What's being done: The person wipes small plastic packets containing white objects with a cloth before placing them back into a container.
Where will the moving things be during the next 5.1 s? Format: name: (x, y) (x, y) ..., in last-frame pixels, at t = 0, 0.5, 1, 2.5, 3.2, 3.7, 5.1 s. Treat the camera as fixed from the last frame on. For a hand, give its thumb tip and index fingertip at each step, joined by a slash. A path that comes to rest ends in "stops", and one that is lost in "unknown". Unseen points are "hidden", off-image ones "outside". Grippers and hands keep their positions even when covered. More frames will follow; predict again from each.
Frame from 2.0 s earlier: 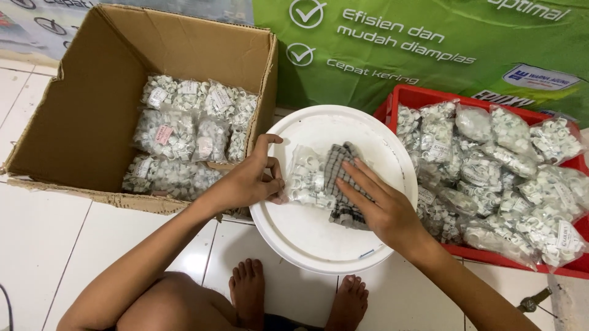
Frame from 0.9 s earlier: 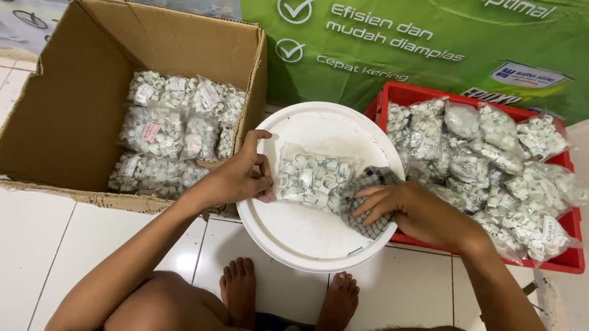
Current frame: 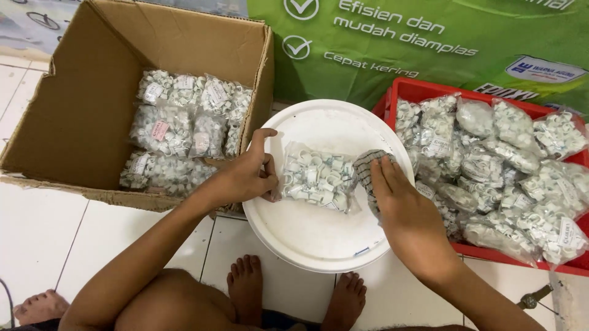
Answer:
gray checkered cloth: (374, 177) (371, 200) (317, 147) (324, 158) (325, 156) (334, 141) (387, 127)
clear packet of white clips: (318, 178) (318, 177) (306, 178) (308, 172) (297, 169) (301, 173) (359, 185)
left hand: (277, 182)/(278, 138) (274, 183)/(274, 134) (266, 181)/(272, 139) (267, 183)/(271, 137) (263, 184)/(271, 132) (261, 188)/(268, 134) (323, 192)/(337, 190)
right hand: (401, 207)/(376, 163) (399, 219)/(379, 190) (304, 160)/(290, 150) (286, 172)/(285, 173) (290, 175)/(279, 166) (302, 132)/(295, 134) (397, 111)/(408, 87)

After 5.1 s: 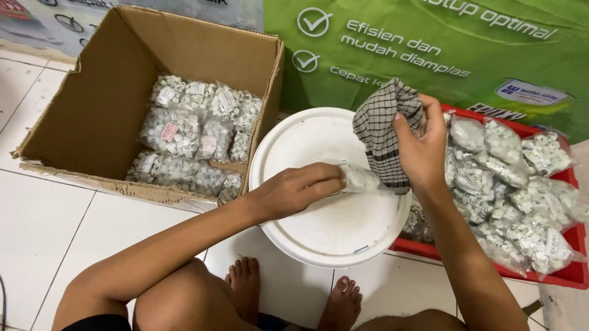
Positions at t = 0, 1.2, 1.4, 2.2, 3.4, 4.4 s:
gray checkered cloth: (388, 131) (323, 173) (320, 160) (347, 157) (304, 181) (307, 173)
clear packet of white clips: (363, 179) (320, 187) (327, 184) (326, 189) (320, 184) (319, 188)
left hand: (329, 185)/(342, 183) (291, 198)/(306, 150) (283, 169)/(313, 141) (293, 159)/(294, 153) (294, 159)/(293, 159) (291, 165)/(298, 150)
right hand: (397, 117)/(408, 97) (329, 173)/(319, 143) (325, 151)/(340, 128) (349, 174)/(355, 161) (329, 209)/(294, 194) (309, 200)/(298, 186)

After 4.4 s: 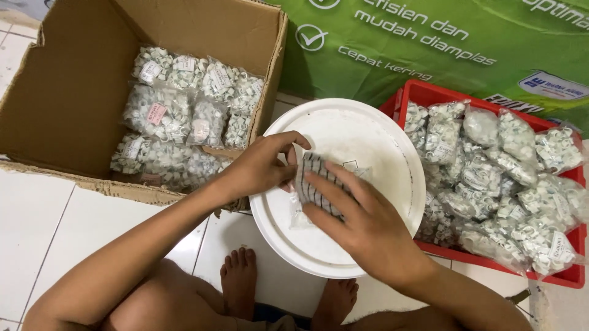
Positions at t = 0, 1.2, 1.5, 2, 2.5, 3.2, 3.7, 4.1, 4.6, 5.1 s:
gray checkered cloth: (320, 186) (302, 228) (320, 192) (304, 212) (303, 217) (313, 184) (328, 164) (312, 196) (325, 177) (319, 178)
left hand: (299, 170)/(308, 153) (303, 159)/(315, 140) (304, 159)/(311, 140) (306, 161)/(312, 139) (305, 162)/(312, 140) (297, 161)/(306, 151) (304, 163)/(306, 155) (299, 175)/(307, 146) (299, 165)/(304, 130) (302, 163)/(304, 142)
right hand: (321, 216)/(310, 202) (320, 258)/(299, 260) (321, 241)/(301, 221) (311, 263)/(293, 250) (307, 264)/(291, 264) (335, 202)/(303, 200) (350, 195)/(323, 184) (339, 220)/(301, 208) (359, 218)/(313, 187) (353, 212)/(311, 189)

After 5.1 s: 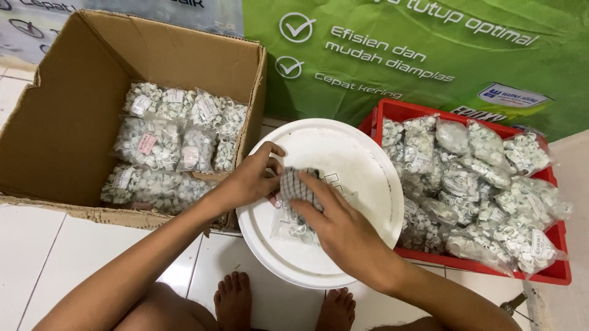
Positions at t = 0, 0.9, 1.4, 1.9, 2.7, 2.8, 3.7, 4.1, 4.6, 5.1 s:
gray checkered cloth: (300, 190) (316, 172) (312, 182) (321, 186) (343, 201) (351, 169) (337, 214) (355, 218) (341, 237) (331, 243)
clear packet of white clips: (310, 213) (311, 215) (306, 209) (302, 192) (308, 190) (308, 192) (317, 191) (313, 195) (308, 196) (308, 195)
left hand: (285, 179)/(286, 159) (286, 190)/(288, 160) (281, 180)/(286, 155) (278, 170)/(277, 155) (279, 166)/(279, 152) (279, 168)/(279, 153) (307, 178)/(306, 158) (297, 198)/(306, 172) (306, 220)/(312, 170) (301, 217)/(311, 169)
right hand: (333, 220)/(293, 201) (347, 206)/(308, 186) (344, 212)/(306, 204) (342, 218)/(317, 206) (371, 234)/(344, 214) (366, 197)/(347, 178) (362, 239)/(331, 220) (383, 233)/(355, 231) (362, 242)/(335, 236) (347, 238)/(323, 236)

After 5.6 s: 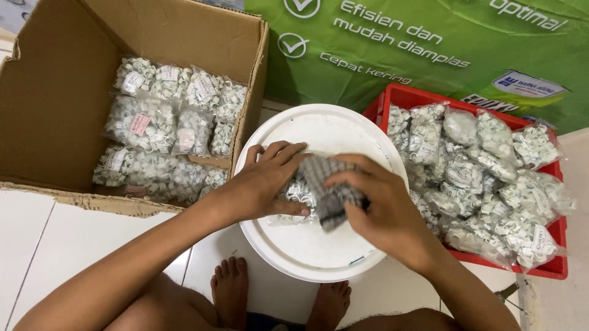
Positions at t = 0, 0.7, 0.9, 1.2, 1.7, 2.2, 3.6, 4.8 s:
gray checkered cloth: (329, 188) (325, 165) (320, 164) (324, 161) (329, 158) (322, 240) (330, 227) (286, 212)
left hand: (307, 215)/(312, 157) (308, 215)/(306, 166) (304, 214)/(302, 171) (308, 213)/(306, 166) (296, 214)/(300, 142) (296, 218)/(304, 137) (296, 221)/(302, 135) (297, 160)/(290, 159)
right hand: (351, 199)/(331, 188) (342, 185)/(330, 153) (327, 184)/(310, 140) (332, 175)/(315, 139) (330, 175)/(337, 147) (326, 245)/(306, 223) (326, 224)/(337, 206) (288, 232)/(285, 201)

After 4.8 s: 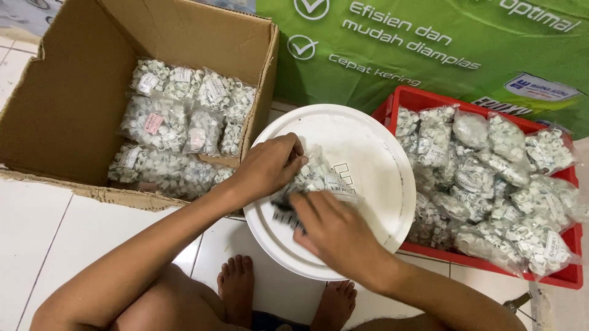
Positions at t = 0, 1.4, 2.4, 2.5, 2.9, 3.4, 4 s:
gray checkered cloth: (293, 210) (358, 164) (354, 177) (324, 165) (305, 190) (315, 177) (328, 174)
clear packet of white clips: (318, 181) (323, 180) (316, 186) (318, 192) (312, 186) (314, 193) (317, 194)
left hand: (304, 159)/(297, 158) (294, 151)/(285, 154) (286, 154)/(289, 157) (289, 159)/(294, 156) (287, 173)/(292, 159) (291, 174)/(296, 161) (293, 175)/(291, 164)
right hand: (294, 229)/(292, 198) (358, 182)/(372, 148) (351, 195)/(361, 164) (340, 185)/(333, 158) (311, 208)/(306, 177) (321, 197)/(320, 165) (333, 190)/(332, 159)

